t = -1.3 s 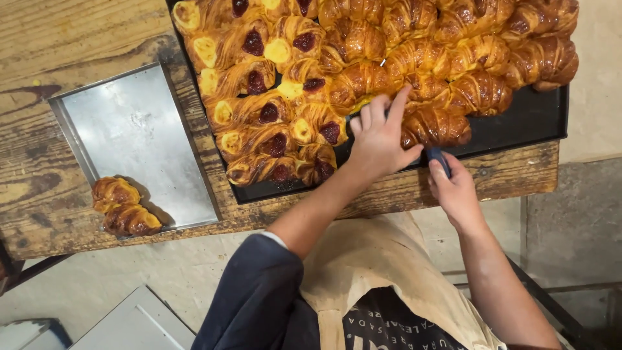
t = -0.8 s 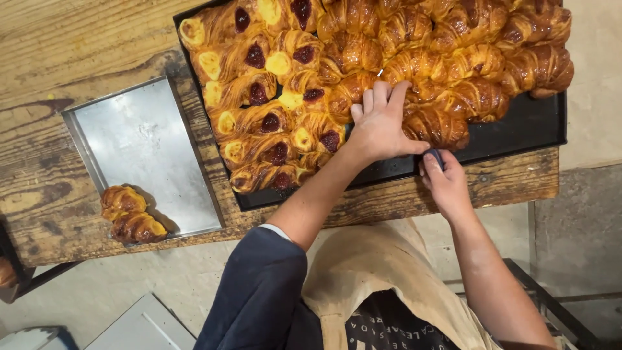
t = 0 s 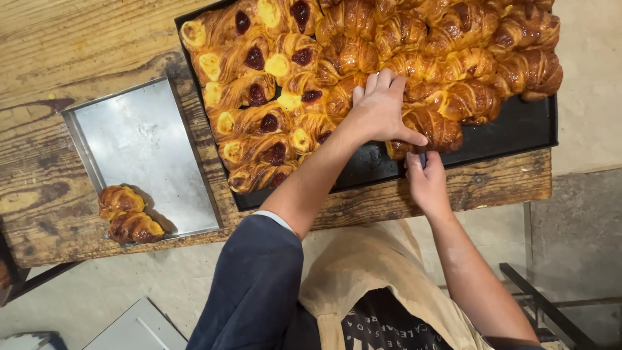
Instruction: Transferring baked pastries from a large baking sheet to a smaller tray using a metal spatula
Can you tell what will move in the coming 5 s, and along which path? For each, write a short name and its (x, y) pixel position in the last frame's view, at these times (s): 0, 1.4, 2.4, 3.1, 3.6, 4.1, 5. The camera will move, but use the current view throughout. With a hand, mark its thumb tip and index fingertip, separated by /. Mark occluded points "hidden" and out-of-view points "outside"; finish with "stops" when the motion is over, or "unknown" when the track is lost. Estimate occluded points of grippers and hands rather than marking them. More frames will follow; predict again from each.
metal spatula with blue handle: (423, 156) (273, 214) (228, 197) (203, 213) (237, 192) (229, 196) (214, 204)
pair of golden glazed croissants: (428, 119) (220, 198) (154, 204) (154, 206) (139, 211) (139, 211) (151, 214)
left hand: (425, 145)/(404, 81) (227, 247)/(196, 210) (179, 228)/(146, 208) (168, 233)/(149, 222) (115, 238)/(101, 230) (106, 254)/(102, 245) (165, 243)/(150, 230)
right hand: (417, 152)/(413, 161) (265, 216)/(279, 230) (232, 218)/(248, 205) (206, 231)/(223, 217) (243, 210)/(256, 193) unknown

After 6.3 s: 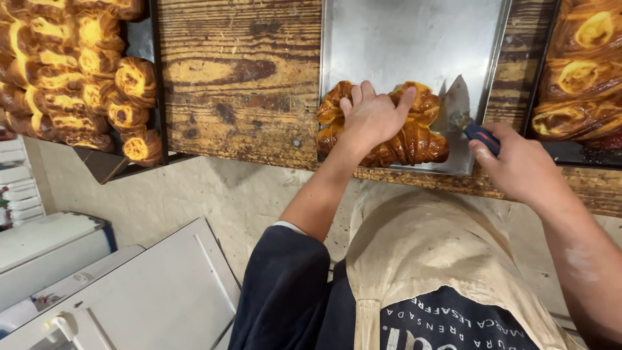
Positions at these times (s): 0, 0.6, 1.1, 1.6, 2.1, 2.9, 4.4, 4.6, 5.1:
metal spatula with blue handle: (465, 120) (490, 114) (431, 90) (496, 94) (452, 95) (495, 134) (588, 129) outside outside
pair of golden glazed croissants: (415, 124) (424, 111) (425, 115) (424, 117) (410, 121) (407, 118) (416, 130) stops
left hand: (414, 87)/(390, 127) (417, 109)/(393, 91) (433, 160)/(413, 132) (412, 122)/(409, 83) (387, 110)/(375, 91) (418, 170)/(394, 125) (384, 109)/(383, 77) (452, 123)/(465, 95) outside
right hand: (473, 142)/(485, 129) (495, 142)/(512, 126) (452, 117)/(460, 94) (509, 118)/(524, 94) (469, 114)/(481, 97) (506, 157)/(521, 144) (611, 166)/(611, 141) outside outside

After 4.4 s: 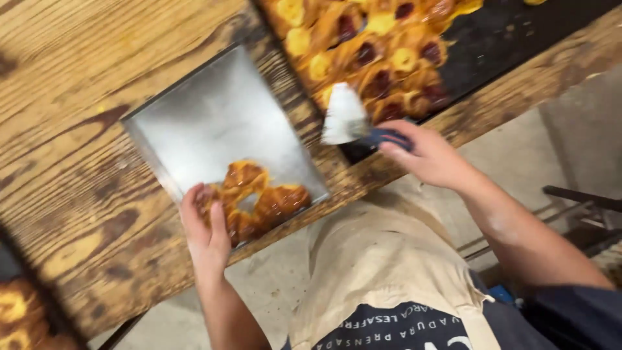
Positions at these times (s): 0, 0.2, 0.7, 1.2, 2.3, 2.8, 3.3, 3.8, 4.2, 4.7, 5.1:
metal spatula with blue handle: (358, 128) (477, 87) (455, 33) (465, 40) (495, 18) (469, 23) (450, 70) (301, 148) (322, 169) (313, 106) (326, 124)
curved golden croissant: hidden outside outside outside outside outside (430, 43) (271, 131) (278, 141) (281, 145) (288, 153)
left hand: (217, 203)/(201, 182) (269, 182)/(263, 160) (465, 55)/(449, 37) (435, 39)/outside (525, 19)/(469, 8) outside (456, 62)/(413, 47) (282, 153)/(251, 135) (256, 135)/(250, 138) (261, 136)/(265, 145) (246, 144)/(240, 137)
right hand: (384, 144)/(378, 126) (495, 110)/(486, 105) (467, 43)/(458, 46) (485, 46)/(475, 48) (520, 19)/(509, 27) (487, 30)/(474, 31) (477, 79)/(463, 71) (323, 162)/(318, 156) (343, 178)/(344, 175) (333, 131)/(335, 114) (344, 144)/(346, 129)

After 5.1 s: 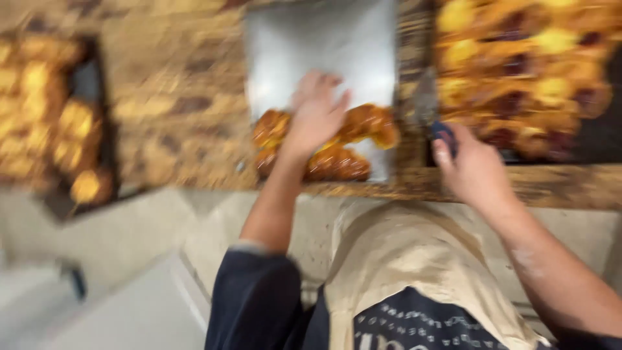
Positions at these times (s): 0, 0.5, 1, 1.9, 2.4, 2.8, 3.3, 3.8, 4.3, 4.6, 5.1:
metal spatula with blue handle: (431, 115) outside outside outside outside outside outside outside outside outside outside
left hand: (347, 92)/(342, 83) (400, 128)/(397, 111) (607, 143)/(583, 106) outside outside outside outside outside outside outside outside
right hand: (439, 144)/(447, 129) outside outside outside outside outside outside outside outside outside outside

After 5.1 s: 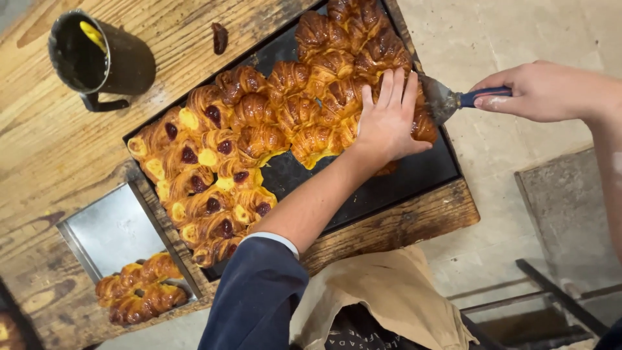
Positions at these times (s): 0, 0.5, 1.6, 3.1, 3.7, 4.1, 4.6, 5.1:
metal spatula with blue handle: (451, 100) (446, 102) (432, 153) (325, 231) (102, 280) (107, 285) (106, 259) (95, 242)
pair of brown glazed croissants: (418, 110) (419, 111) (413, 109) (284, 206) (86, 257) (95, 253) (99, 257) (94, 264)
left hand: (430, 150)/(411, 75) (427, 145)/(408, 78) (411, 150)/(398, 79) (286, 261)/(231, 232) (100, 270)/(61, 256) (110, 273)/(59, 250) (99, 256)/(61, 240) (74, 261)/(62, 244)
right hand: (478, 103)/(473, 97) (467, 106)/(467, 99) (441, 161)/(438, 161) (330, 240)/(330, 228) (107, 284)/(113, 281) (107, 296)/(128, 286) (103, 267)/(119, 247) (94, 248)/(110, 233)

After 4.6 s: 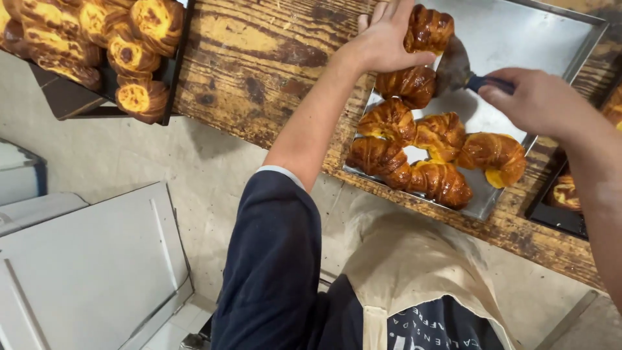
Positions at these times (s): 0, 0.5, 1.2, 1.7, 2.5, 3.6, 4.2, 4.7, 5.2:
metal spatula with blue handle: (463, 76) (472, 42) outside outside outside outside outside outside outside
left hand: (434, 60)/outside (433, 39)/outside (433, 102)/(440, 79) outside outside outside outside outside outside
right hand: (482, 87)/(492, 79) (491, 53)/(497, 51) outside outside outside outside outside outside outside

